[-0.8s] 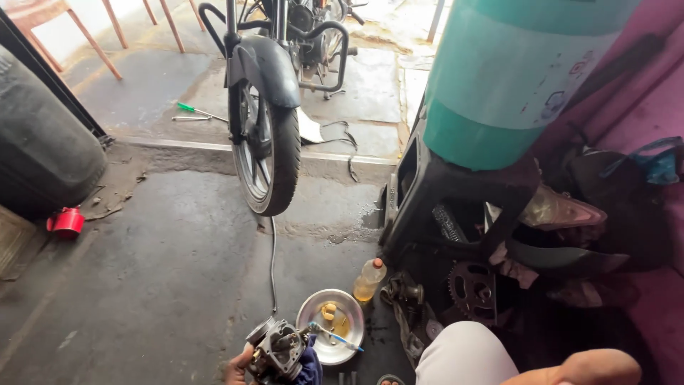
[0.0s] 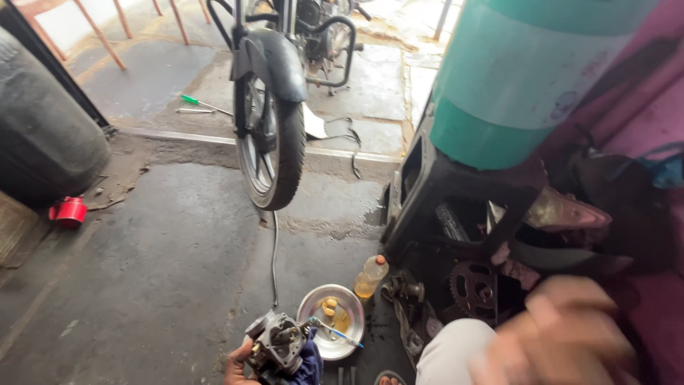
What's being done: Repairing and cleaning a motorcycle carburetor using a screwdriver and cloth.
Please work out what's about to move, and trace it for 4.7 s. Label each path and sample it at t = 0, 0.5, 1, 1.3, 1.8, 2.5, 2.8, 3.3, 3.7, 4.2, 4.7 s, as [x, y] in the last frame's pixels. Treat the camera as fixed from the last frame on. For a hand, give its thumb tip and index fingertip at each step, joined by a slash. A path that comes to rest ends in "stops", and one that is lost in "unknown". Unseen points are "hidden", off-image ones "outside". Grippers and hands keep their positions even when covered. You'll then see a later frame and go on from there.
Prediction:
metal carburetor: [278, 342] [273, 334] [257, 332] [235, 341] [231, 343] [235, 341] [233, 347] [228, 342] [232, 342] [248, 343] [250, 347]
dark blue cloth: [309, 366] [303, 364] outside outside outside outside outside [305, 372] outside [299, 383] outside
left hand: [231, 372]/[245, 351] [242, 334]/[260, 316] [214, 349]/[241, 313] [198, 351]/[228, 323] [190, 360]/[208, 334] [196, 355]/[216, 327] [193, 357]/[213, 328] [188, 356]/[206, 327] [195, 351]/[215, 320] [210, 351]/[229, 327] [210, 353]/[230, 327]
right hand: [457, 381]/outside [444, 261]/[466, 240] [346, 306]/[340, 299] [319, 335]/[318, 335] [318, 339]/[317, 328] [317, 344]/[314, 338] [323, 332]/[312, 324] [330, 318]/[323, 316] [349, 274]/[342, 265] outside outside

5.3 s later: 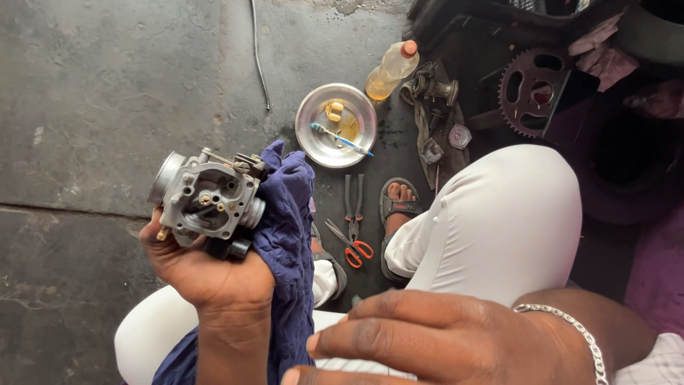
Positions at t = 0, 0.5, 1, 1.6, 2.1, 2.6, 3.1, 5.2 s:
metal carburetor: [211, 200] [220, 205] [218, 202] [257, 191] [260, 192] [260, 191] [261, 189] [224, 144]
dark blue cloth: [289, 246] [282, 264] [279, 268] hidden hidden hidden hidden [304, 201]
long yellow-handled screwdriver: [437, 182] [437, 182] [437, 182] hidden hidden hidden hidden [443, 211]
left hand: [151, 215]/[174, 179] [155, 217]/[179, 179] [160, 216]/[184, 178] [202, 198]/[238, 159] [205, 197]/[239, 161] [206, 195]/[234, 166] [208, 195]/[238, 166] [138, 198]/[172, 157]
right hand: [343, 371]/[307, 361] outside/[548, 382] [451, 384]/outside [275, 206]/[268, 191] [274, 203]/[269, 198] [282, 199]/[259, 192] [268, 219]/[254, 195] [452, 221]/[461, 211]

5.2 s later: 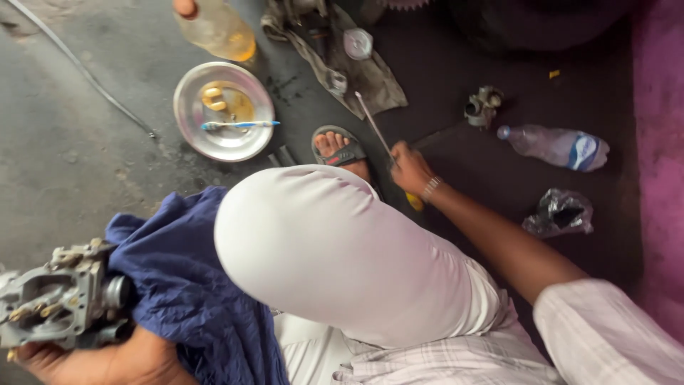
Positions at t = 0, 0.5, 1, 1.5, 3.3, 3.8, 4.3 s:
metal carburetor: [62, 302] [22, 382] outside outside [80, 359] [89, 356] [71, 364]
dark blue cloth: [198, 278] [167, 383] outside [141, 373] outside outside outside
long yellow-handled screwdriver: [391, 154] [474, 239] [270, 375] [321, 350] hidden hidden outside
left hand: outside/[6, 358] outside outside outside outside/[51, 351] [51, 382]/[60, 344] outside/[43, 363]
right hand: [394, 167]/[396, 153] [442, 199]/[435, 195] [309, 381]/[269, 378] [324, 347]/[297, 340] unknown

